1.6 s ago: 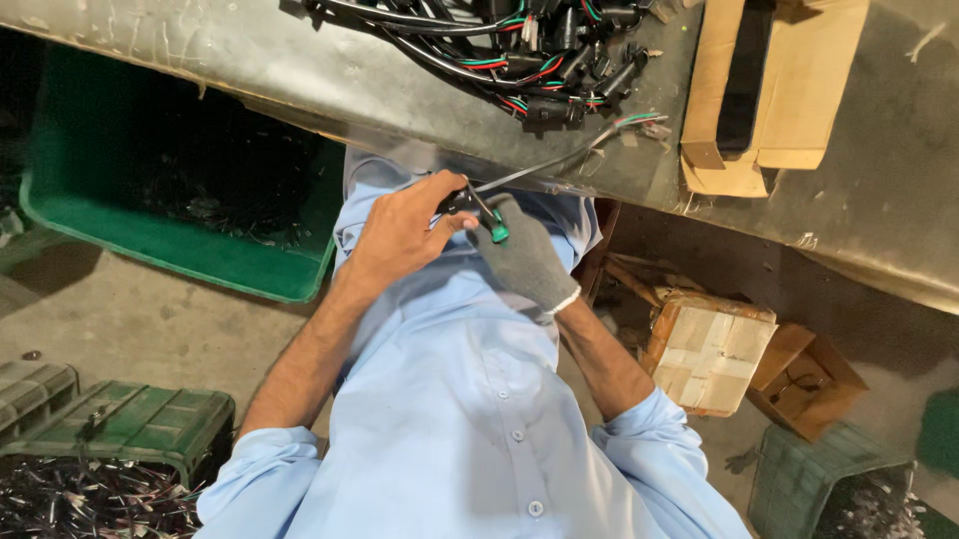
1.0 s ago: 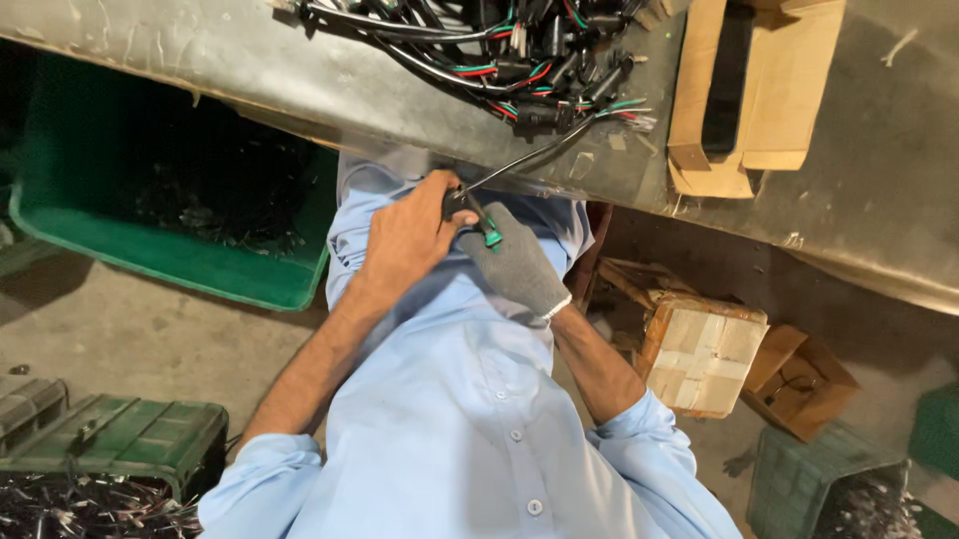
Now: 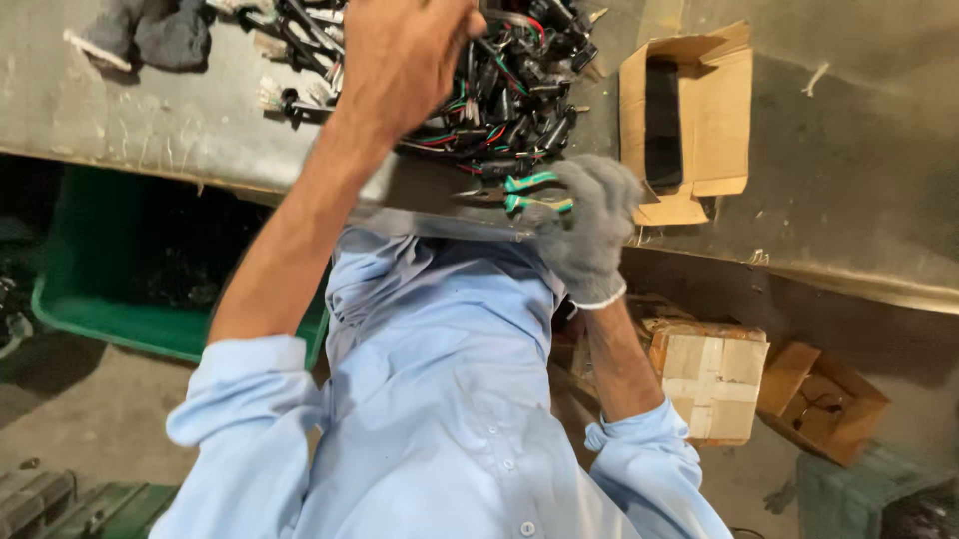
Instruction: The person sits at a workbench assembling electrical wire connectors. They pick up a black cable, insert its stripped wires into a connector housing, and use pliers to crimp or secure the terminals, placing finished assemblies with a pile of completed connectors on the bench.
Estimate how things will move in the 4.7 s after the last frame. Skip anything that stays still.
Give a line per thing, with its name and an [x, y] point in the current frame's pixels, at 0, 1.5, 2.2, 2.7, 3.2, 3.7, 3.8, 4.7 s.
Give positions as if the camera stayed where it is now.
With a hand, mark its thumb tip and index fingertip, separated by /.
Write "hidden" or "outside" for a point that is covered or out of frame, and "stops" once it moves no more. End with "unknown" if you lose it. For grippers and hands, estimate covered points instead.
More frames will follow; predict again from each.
green-handled pliers: [512, 195] [508, 195] [508, 195] [508, 195] [507, 242] [465, 277] [471, 281] [469, 284]
black cable with connector: hidden [532, 209] [539, 215] [533, 224] [498, 203] [505, 220] [506, 229] [499, 214]
right hand: [522, 202]/[561, 162] [478, 258]/[470, 249] [467, 279]/[476, 262] [479, 275]/[486, 258] [500, 240]/[516, 224] [457, 286]/[459, 258] [463, 287]/[460, 264] [456, 301]/[472, 294]

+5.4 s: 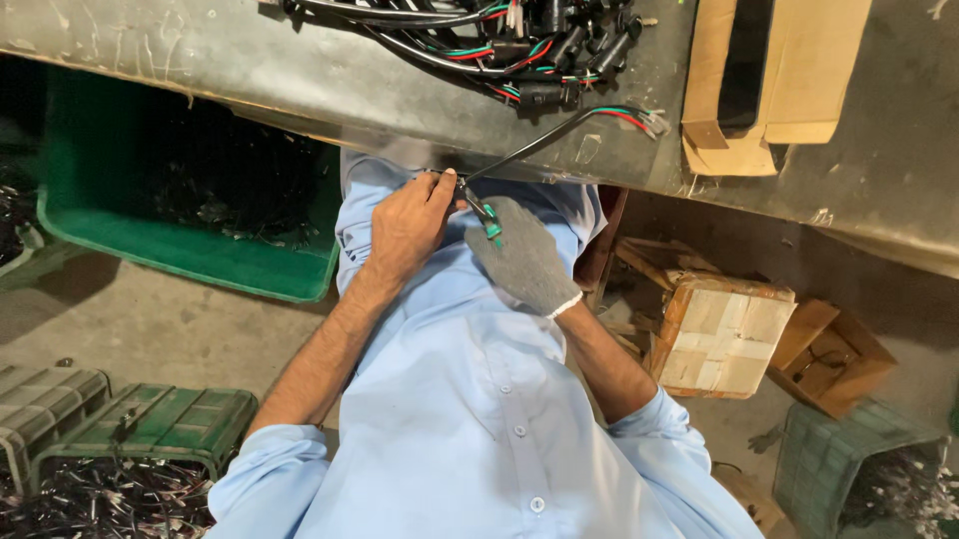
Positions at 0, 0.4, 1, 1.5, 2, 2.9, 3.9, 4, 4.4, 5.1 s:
green-handled pliers: [485, 217] [490, 212] [493, 210] [502, 214] [504, 204] [549, 128] stops
black cable with connector: [532, 147] [533, 150] [538, 142] [535, 153] [469, 119] hidden hidden hidden hidden hidden
black cable with connector: hidden hidden hidden hidden hidden hidden [588, 114] [540, 160] [486, 201] [564, 128]
left hand: [469, 202]/[454, 167] [467, 207]/[455, 183] [482, 204]/[461, 175] [481, 213]/[465, 190] [428, 199]/[406, 176] outside [495, 194]/[503, 158] [459, 201]/[460, 150] [404, 137]/[389, 137] [486, 229]/[480, 188]
right hand: [472, 230]/[488, 212] [473, 221]/[484, 198] [477, 223]/[480, 207] [484, 225]/[495, 193] [504, 221]/[497, 191] [605, 115]/[656, 80] [590, 165]/[548, 167] [548, 186]/[531, 175] [509, 215]/[504, 210] [505, 189]/[497, 185]

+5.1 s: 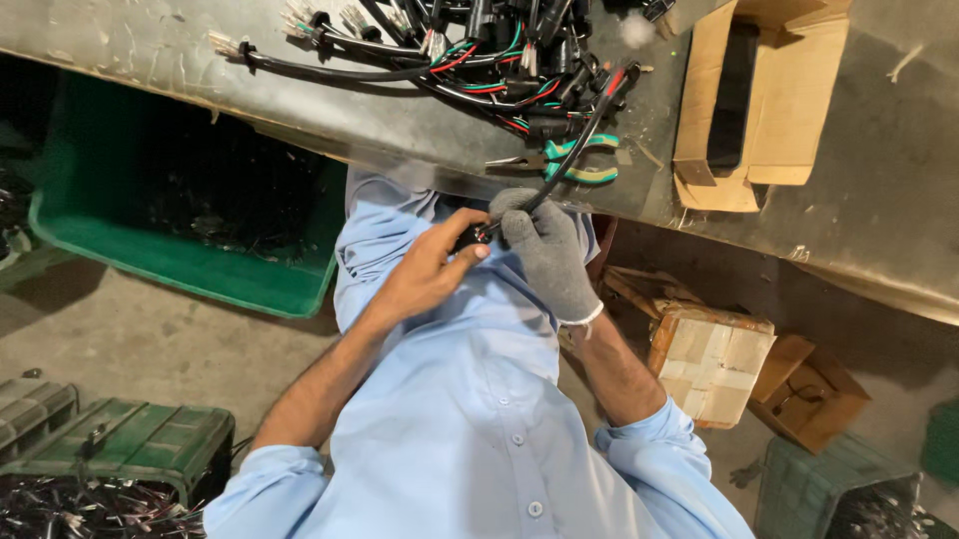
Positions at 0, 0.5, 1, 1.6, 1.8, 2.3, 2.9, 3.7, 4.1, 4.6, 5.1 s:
green-handled pliers: [551, 162] [551, 162] [551, 162] [551, 162] [541, 218] [487, 243] [493, 240] [492, 249] [489, 244] [487, 238] [501, 239]
black cable with connector: [566, 162] [600, 196] [595, 192] [561, 175] [558, 155] [550, 170] [542, 159] stops
left hand: [489, 252]/[485, 213] [487, 257]/[482, 232] [502, 252]/[505, 232] [488, 231]/[493, 218] [476, 231]/[474, 204] [470, 257]/[462, 231] [468, 247]/[459, 224] [477, 244]/[457, 211] [474, 239]/[460, 203] [472, 228]/[458, 196] [471, 240]/[467, 229]
right hand: [510, 215]/[502, 211] [494, 242]/[500, 221] [514, 244]/[516, 232] [523, 234]/[532, 203] [535, 217]/[553, 193] [478, 248]/[478, 216] [480, 253]/[490, 233] [479, 266]/[495, 259] [476, 258]/[492, 255] [476, 253]/[490, 238] [483, 251]/[498, 227]

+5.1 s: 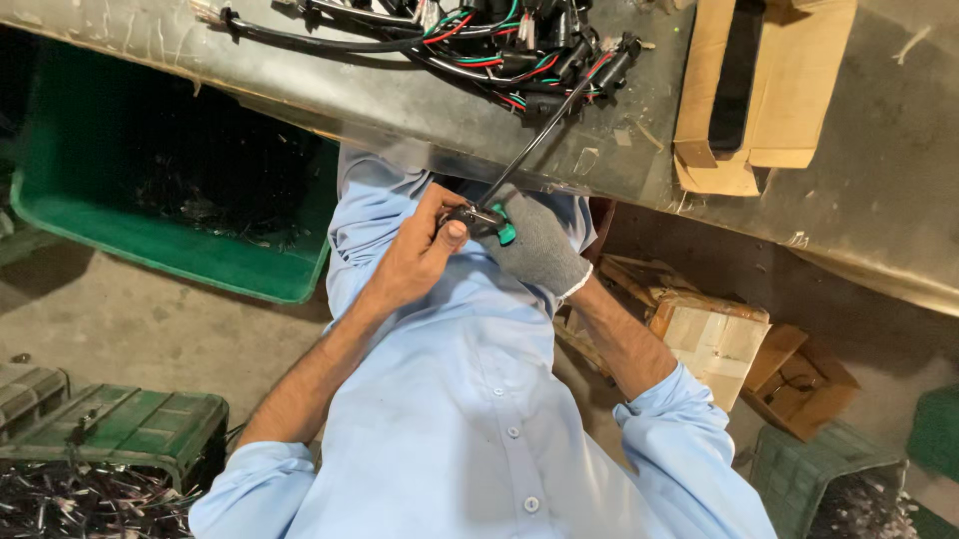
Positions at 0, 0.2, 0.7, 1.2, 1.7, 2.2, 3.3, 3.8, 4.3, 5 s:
green-handled pliers: [496, 223] [498, 221] [491, 220] [545, 142] [554, 134] stops
black cable with connector: [536, 141] [535, 134] [486, 141] hidden hidden hidden hidden hidden hidden hidden
black cable with connector: [345, 46] [345, 46] [345, 46] [345, 46] [355, 4] [509, 141] [490, 208] [466, 180] [579, 200] [594, 187]
left hand: [464, 222]/[461, 212] [470, 224]/[457, 202] [434, 219]/[406, 180] [347, 101]/[321, 65] [364, 17]/outside [467, 111]/[508, 74] [407, 154]/[390, 147] [339, 154]/[317, 104] [467, 228]/[454, 203] [481, 229]/[489, 203]
right hand: [477, 235]/[493, 210] [478, 233]/[492, 211] [479, 237]/[483, 207] [513, 155]/[561, 111] [566, 134]/[589, 91] [526, 99]/[493, 85] [507, 222]/[502, 215] [491, 216]/[486, 197] [515, 224]/[501, 204] [489, 233]/[502, 215]

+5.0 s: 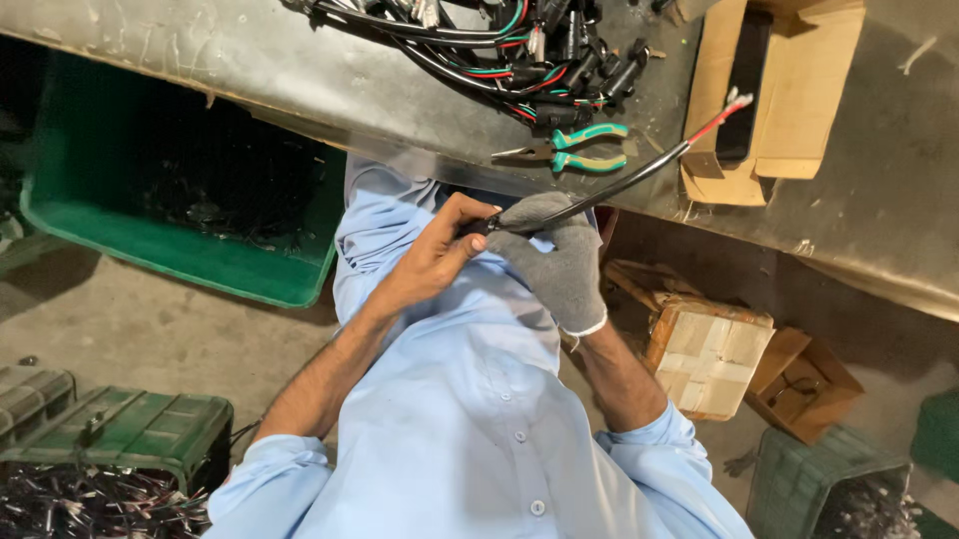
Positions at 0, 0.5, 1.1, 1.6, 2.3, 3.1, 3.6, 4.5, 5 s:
green-handled pliers: [557, 151] [557, 151] [557, 151] [513, 227] [493, 227] [476, 224] [499, 230] [546, 144] [572, 140]
black cable with connector: [599, 196] [574, 169] [577, 160] [542, 154] [529, 153] [522, 154] [539, 164] hidden hidden
black cable with connector: [423, 31] [423, 31] [423, 31] [423, 31] [423, 31] [423, 31] [423, 31] [423, 31] outside
left hand: [487, 237]/[494, 211] [490, 240]/[489, 206] [493, 226]/[492, 184] [473, 231]/[459, 199] [467, 233]/[449, 206] [463, 223]/[441, 189] [478, 231]/[460, 201] [360, 109]/[350, 74] [458, 2]/outside
right hand: [495, 242]/[508, 224] [501, 233]/[515, 215] [503, 215]/[511, 199] [483, 239]/[494, 226] [480, 241]/[486, 218] [462, 236]/[475, 217] [481, 245]/[490, 221] [520, 161]/[555, 122] [573, 148]/[637, 91]

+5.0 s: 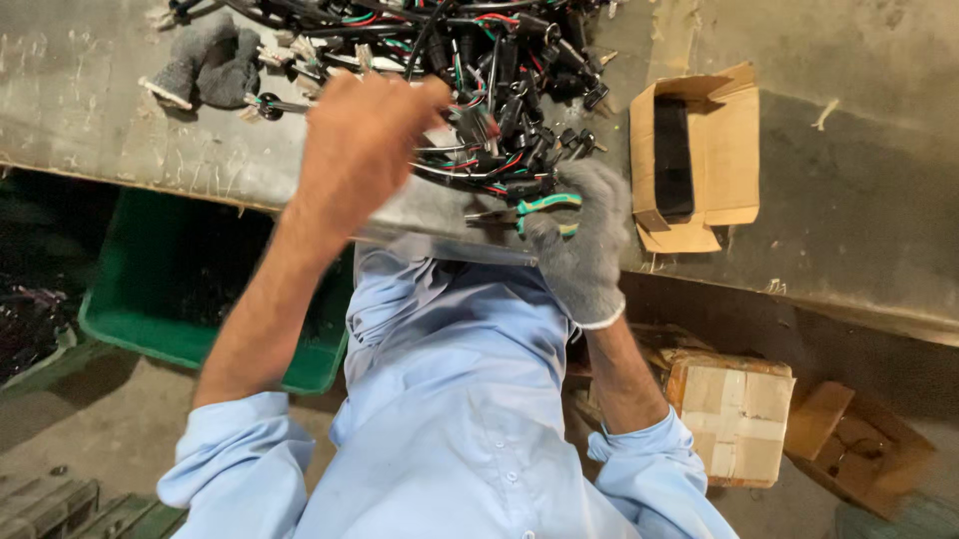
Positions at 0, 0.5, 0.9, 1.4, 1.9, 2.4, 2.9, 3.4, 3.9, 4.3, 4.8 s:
green-handled pliers: [526, 214] [521, 218] [521, 218] [521, 218] [521, 218] [521, 218] [521, 218] [494, 298] [483, 302] [481, 309] [475, 302]
black cable with connector: [382, 117] [467, 271] [479, 285] [537, 235] [567, 256] [547, 234] [539, 224] [515, 227] [514, 234] [495, 227] [497, 223]
left hand: [417, 127]/[435, 113] [435, 269]/[417, 233] [472, 275]/[458, 268] [472, 304]/[469, 277] [472, 306]/[476, 284] [479, 306]/[480, 287] [476, 291]/[470, 255] [458, 305]/[443, 278] [453, 308]/[454, 295] [455, 301]/[435, 277] [457, 297]/[441, 270]
right hand: [519, 220]/[562, 172] [499, 289]/[501, 273] [485, 300]/[478, 276] [492, 270]/[485, 266] [473, 302]/[485, 285] [481, 303]/[491, 282] [483, 284]/[495, 269] [473, 311]/[483, 306] [480, 311]/[475, 295] [470, 332]/[487, 317] [463, 315]/[478, 306]

